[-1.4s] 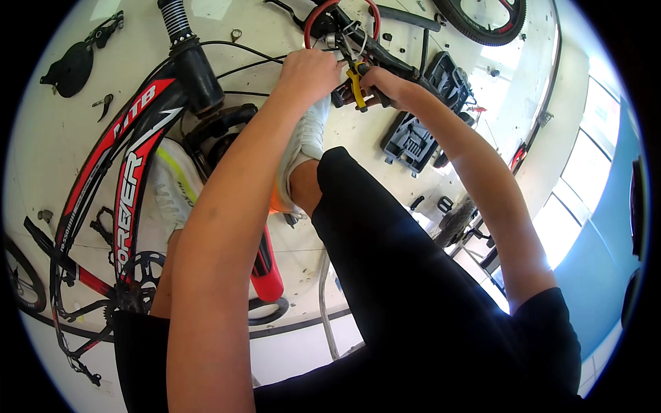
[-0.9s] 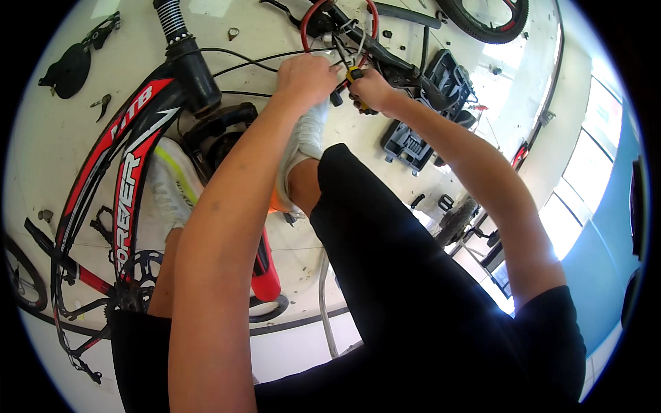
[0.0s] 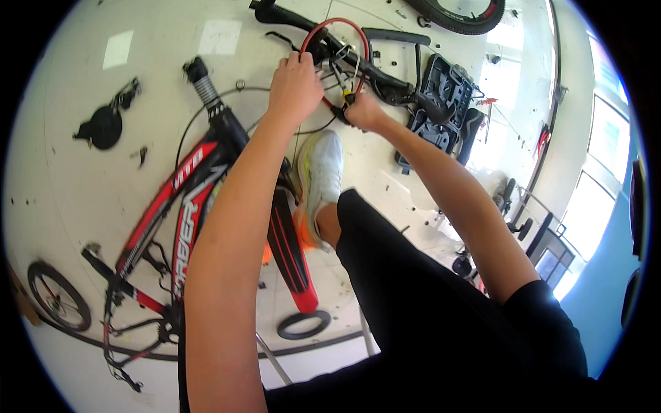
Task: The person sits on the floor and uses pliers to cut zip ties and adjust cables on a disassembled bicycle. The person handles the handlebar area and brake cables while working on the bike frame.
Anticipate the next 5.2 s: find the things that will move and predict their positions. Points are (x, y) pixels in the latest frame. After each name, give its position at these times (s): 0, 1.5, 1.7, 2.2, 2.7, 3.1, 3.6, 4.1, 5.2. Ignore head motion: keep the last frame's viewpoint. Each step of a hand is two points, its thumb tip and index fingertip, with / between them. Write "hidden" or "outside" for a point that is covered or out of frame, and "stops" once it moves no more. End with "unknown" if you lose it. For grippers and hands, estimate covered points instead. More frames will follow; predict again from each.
yellow-handled needle-nose pliers: (347, 94) (349, 105) (351, 127) (362, 119) (364, 120) (363, 115) (359, 118) (362, 119) (484, 139)
black brake cable: (271, 90) (276, 119) (287, 125) (322, 139) (328, 147) (329, 147) (328, 146) (326, 141) (278, 124)
left hand: (315, 78)/(308, 64) (312, 127)/(310, 124) (320, 137)/(320, 133) (324, 153)/(328, 141) (329, 157)/(332, 145) (331, 162)/(333, 148) (338, 158)/(333, 155) (345, 143)/(334, 146) (281, 153)/(277, 127)
right hand: (347, 111)/(349, 114) (350, 119)/(353, 123) (365, 142)/(356, 139) (376, 129)/(365, 135) (363, 125)/(363, 131) (375, 130)/(364, 118) (353, 128)/(361, 126) (361, 130)/(371, 123) (466, 147)/(456, 156)

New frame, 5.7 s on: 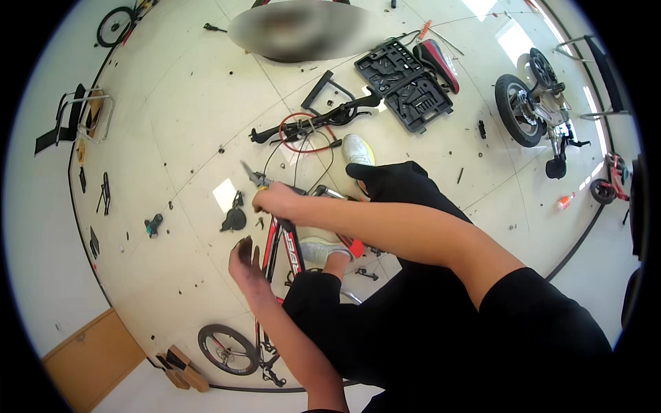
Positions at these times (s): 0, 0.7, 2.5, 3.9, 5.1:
yellow-handled needle-nose pliers: (261, 184) (252, 176) hidden (461, 127) (454, 136)
left hand: (236, 246)/(241, 239) (245, 208)/(251, 201) unknown
right hand: (255, 205)/(264, 209) (249, 190)/(261, 184) (397, 116)/(394, 117) (465, 110)/(451, 109) (453, 143)/(446, 146)

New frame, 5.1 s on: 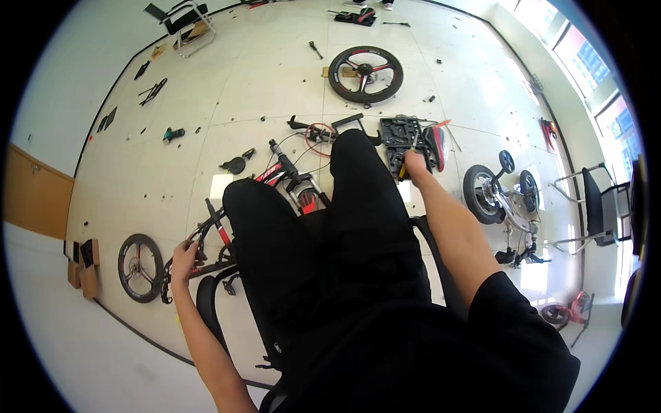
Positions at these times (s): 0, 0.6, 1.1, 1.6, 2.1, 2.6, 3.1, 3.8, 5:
yellow-handled needle-nose pliers: (412, 153) (407, 158) (415, 147) (405, 155) (395, 162) (394, 161) (374, 183) (356, 160) (360, 150)
black brake cable: (289, 138) (289, 138) (289, 138) (289, 138) (289, 138) (289, 138) (289, 138) (289, 138) (332, 173)
left hand: (197, 241)/(200, 245) (207, 242)/(208, 247) (211, 244)/(212, 251) (208, 236)/(206, 247) (207, 236)/(204, 246) (204, 246)/(202, 252) (203, 259)/(203, 263) (281, 145)/(281, 139) (328, 178)/(330, 172)
right hand: (409, 154)/(406, 161) (403, 156)/(401, 161) (408, 150)/(407, 155) (403, 166)/(404, 170) (395, 169)/(399, 174) (391, 169)/(396, 174) (374, 187)/(377, 185) (354, 166)/(358, 168) (358, 155)/(359, 157)

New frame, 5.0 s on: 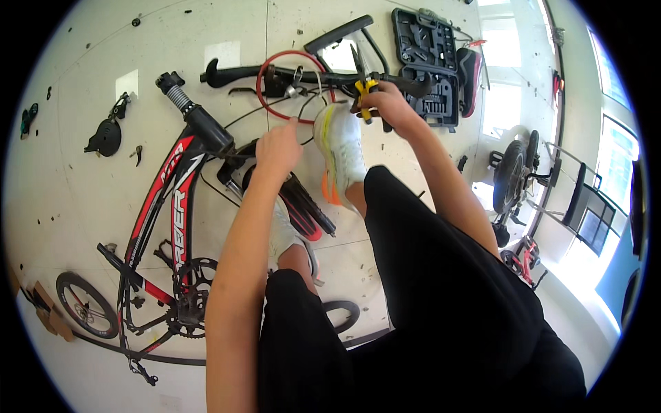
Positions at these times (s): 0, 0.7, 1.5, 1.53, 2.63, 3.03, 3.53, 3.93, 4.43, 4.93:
yellow-handled needle-nose pliers: (365, 86) (367, 92) (375, 101) (370, 106) (335, 101) (334, 103) (336, 105) (344, 105) (338, 109) (333, 107)
black brake cable: (295, 120) (297, 87) (302, 88) (302, 89) (314, 106) (315, 105) (317, 107) (319, 108) (313, 106) (299, 102)
left hand: (290, 141)/(291, 120) (312, 90)/(300, 90) (307, 96)/(298, 93) (307, 95)/(298, 94) (313, 113)/(313, 110) (313, 116)/(314, 113) (314, 117)/(313, 115) (316, 119)/(317, 115) (330, 115)/(329, 109) (372, 122)/(362, 118)
right hand: (363, 99)/(360, 98) (365, 107)/(356, 99) (382, 123)/(367, 116) (377, 128)/(364, 123) (351, 113)/(342, 121) (335, 118)/(338, 119) (338, 123)/(340, 122) (342, 114)/(347, 119) (333, 113)/(340, 122) (319, 111)/(329, 116)

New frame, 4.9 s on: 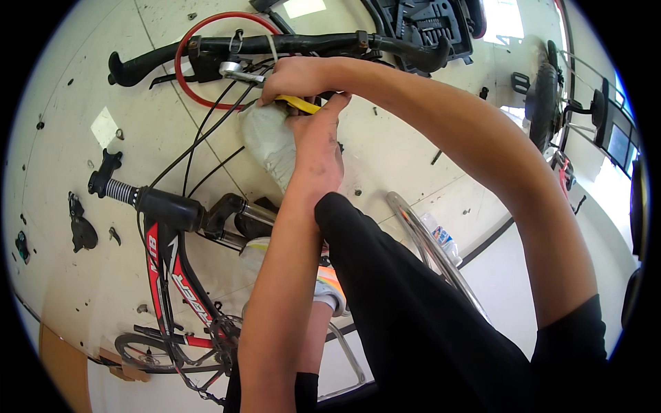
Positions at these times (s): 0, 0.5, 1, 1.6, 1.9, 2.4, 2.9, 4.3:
yellow-handled needle-nose pliers: (279, 90) (277, 80) (273, 81) (275, 86) (273, 89) (271, 88) (270, 88) (263, 82)
left hand: (342, 94)/(327, 88) (342, 83)/(336, 84) (288, 102)/(278, 110) (300, 65)/(299, 73) (289, 74)/(285, 78) (294, 78)/(286, 82) (291, 71)/(289, 70) (275, 66)/(278, 70)
right hand: (260, 105)/(283, 100) (287, 108)/(310, 116) (308, 109)/(307, 122) (328, 125)/(330, 120) (320, 127)/(320, 126) (306, 119)/(310, 126) (270, 61)/(280, 90) (253, 67)/(274, 94)

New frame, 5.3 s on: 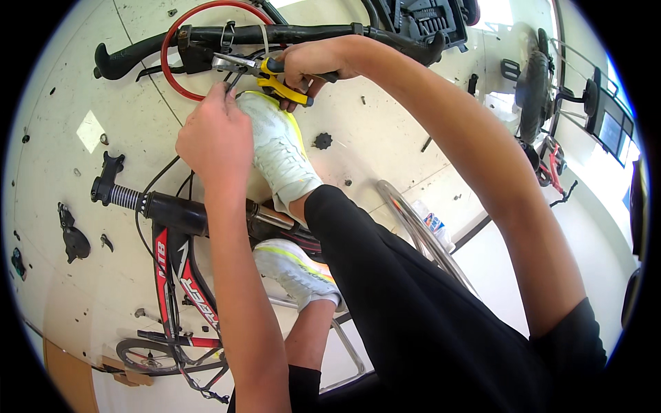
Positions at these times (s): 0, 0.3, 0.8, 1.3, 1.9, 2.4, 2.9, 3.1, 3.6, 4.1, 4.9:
yellow-handled needle-nose pliers: (265, 70) (268, 74) (267, 78) (267, 78) (275, 77) (285, 76) (282, 72) (282, 76) (283, 75) (280, 72) (285, 76)
black brake cable: (226, 92) (237, 101) (244, 109) (251, 105) (257, 98) stops
left hand: (231, 94)/(224, 97) (240, 102)/(237, 103) (249, 106)/(245, 108) (256, 103)/(255, 110) (262, 103)/(258, 111) stops
right hand: (298, 90)/(279, 85) (297, 94)/(289, 95) (287, 96)/(300, 100) (279, 93)/(295, 94) (290, 94)/(303, 95) (298, 84)/(306, 83) (295, 80)/(310, 86) (292, 90)/(303, 88) (290, 89)/(302, 87) (285, 87)/(305, 92) (291, 86)/(308, 80)

